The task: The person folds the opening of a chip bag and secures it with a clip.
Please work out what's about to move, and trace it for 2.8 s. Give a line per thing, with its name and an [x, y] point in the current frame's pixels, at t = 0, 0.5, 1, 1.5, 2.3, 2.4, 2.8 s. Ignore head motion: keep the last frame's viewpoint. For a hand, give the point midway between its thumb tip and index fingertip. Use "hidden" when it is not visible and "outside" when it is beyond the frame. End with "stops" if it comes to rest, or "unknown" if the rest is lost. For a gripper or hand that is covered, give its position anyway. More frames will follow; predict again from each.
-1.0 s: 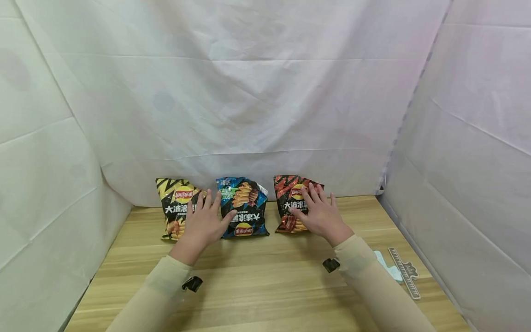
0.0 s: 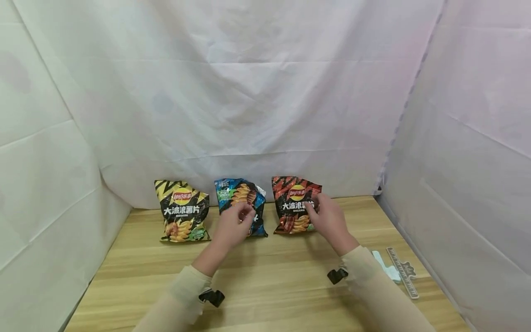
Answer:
red and black chip bag: [295, 205] [295, 205] [295, 205] [296, 204] [303, 209] [303, 210] [296, 221]
left hand: [256, 213] [283, 215] [282, 203] [280, 188] [293, 190] [295, 191] [288, 200]
right hand: [310, 203] [323, 204] [323, 194] [320, 191] [321, 193] [321, 194] [316, 202]

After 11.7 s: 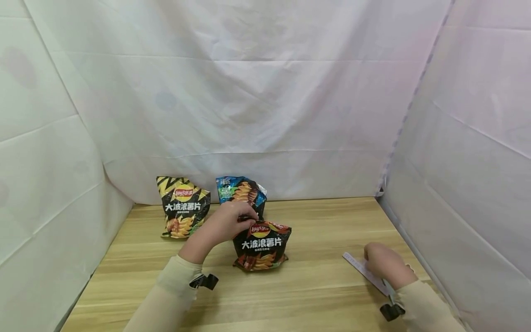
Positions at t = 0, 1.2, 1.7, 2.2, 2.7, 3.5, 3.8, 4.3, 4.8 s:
lilac bag clip: [365, 271] [328, 232] [311, 222] [302, 221] [294, 225] [286, 231] stops
right hand: [371, 264] [328, 231] [311, 220] [304, 222] [296, 226] [289, 230] [287, 230] [287, 227] [288, 225]

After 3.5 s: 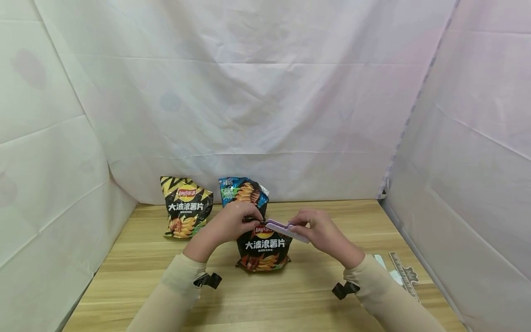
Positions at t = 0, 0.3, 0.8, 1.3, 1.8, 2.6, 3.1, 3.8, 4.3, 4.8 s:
lilac bag clip: [288, 231] [287, 229] [288, 228] [289, 227] [289, 228] [281, 224] [277, 223] stops
left hand: [261, 225] [261, 225] [259, 222] [250, 220] [250, 220] [251, 220] [252, 220] [252, 220] [249, 225] [256, 248]
right hand: [290, 231] [289, 230] [289, 227] [289, 225] [291, 227] [282, 223] [279, 221] stops

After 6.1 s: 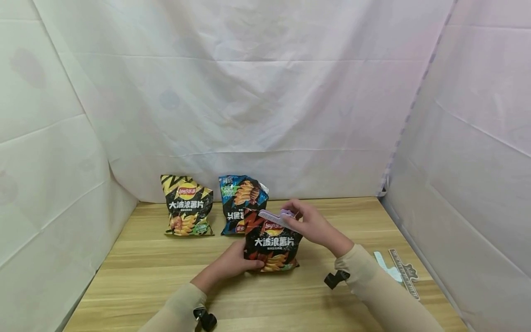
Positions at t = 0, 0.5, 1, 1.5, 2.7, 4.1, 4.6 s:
red and black chip bag: [273, 241] [282, 233] [300, 219] [314, 213] [329, 211] [330, 224] [331, 223]
lilac bag clip: [280, 219] [287, 208] [304, 195] [316, 189] [329, 191] [328, 206] [328, 207]
left hand: [265, 251] [276, 244] [293, 232] [310, 223] [330, 223] [322, 230] [319, 229]
right hand: [282, 217] [292, 203] [307, 189] [318, 183] [331, 186] [333, 208] [334, 205]

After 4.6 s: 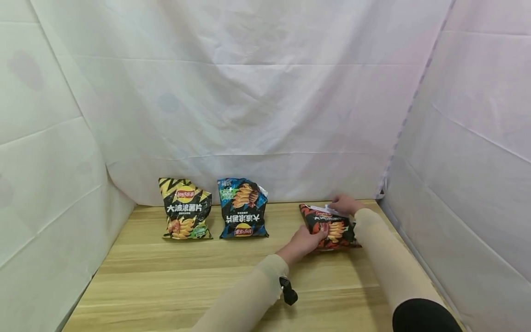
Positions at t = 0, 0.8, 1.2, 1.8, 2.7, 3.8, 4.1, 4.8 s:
blue and black chip bag: [243, 208] [243, 208] [243, 208] [243, 208] [244, 208] [246, 209] [250, 210] [266, 223]
left hand: [319, 231] [266, 217] [231, 214] [225, 211] [226, 200] [237, 198] [242, 202] [261, 214]
right hand: [333, 207] [312, 204] [301, 211] [278, 212] [261, 201] [257, 199] [261, 201] [278, 210]

